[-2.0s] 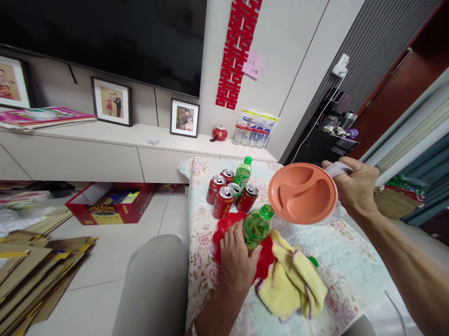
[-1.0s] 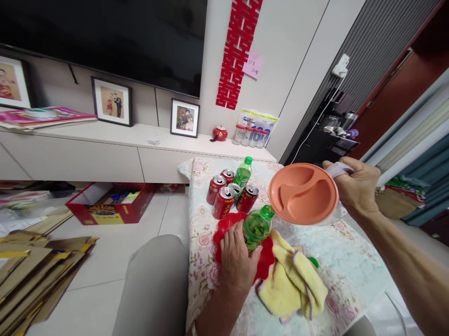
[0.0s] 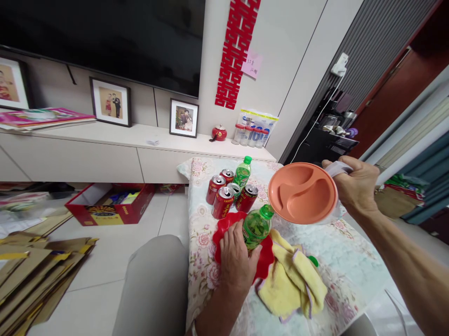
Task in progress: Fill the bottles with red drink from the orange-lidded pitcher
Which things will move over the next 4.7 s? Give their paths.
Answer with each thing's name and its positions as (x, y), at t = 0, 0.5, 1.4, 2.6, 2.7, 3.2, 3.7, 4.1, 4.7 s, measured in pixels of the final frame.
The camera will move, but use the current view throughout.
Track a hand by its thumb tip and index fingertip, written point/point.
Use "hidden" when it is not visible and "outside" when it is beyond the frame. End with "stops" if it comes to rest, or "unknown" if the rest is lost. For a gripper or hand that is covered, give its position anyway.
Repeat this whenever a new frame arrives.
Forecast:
clear pitcher with orange lid: (305, 194) (306, 194) (306, 194) (307, 195) (307, 195) (307, 201) (304, 201) (299, 199) (316, 193)
green plastic bottle: (255, 229) (255, 229) (255, 229) (255, 229) (255, 229) (254, 229) (250, 230) (247, 231) (243, 230)
right hand: (326, 163)/(342, 178) (326, 163)/(341, 177) (326, 163)/(341, 178) (327, 163)/(343, 178) (327, 163)/(343, 178) (321, 173)/(335, 188) (323, 183)/(321, 183) (314, 192)/(313, 193) (322, 224)/(323, 220)

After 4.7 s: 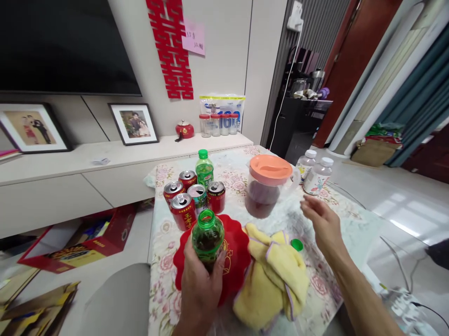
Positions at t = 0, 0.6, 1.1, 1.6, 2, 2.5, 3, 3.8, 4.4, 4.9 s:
green bottle cap: (297, 245) (296, 243) (275, 217) (225, 208) (212, 212) (200, 223) (199, 225) (198, 224) (206, 218) (200, 226)
right hand: (299, 205)/(301, 198) (293, 248)/(289, 239) (269, 224)/(266, 212) (224, 213)/(212, 206) (209, 220)/(201, 214) (199, 223)/(190, 228) (196, 220)/(190, 225) (197, 222)/(191, 233) (201, 223)/(201, 226) (210, 227)/(196, 235)

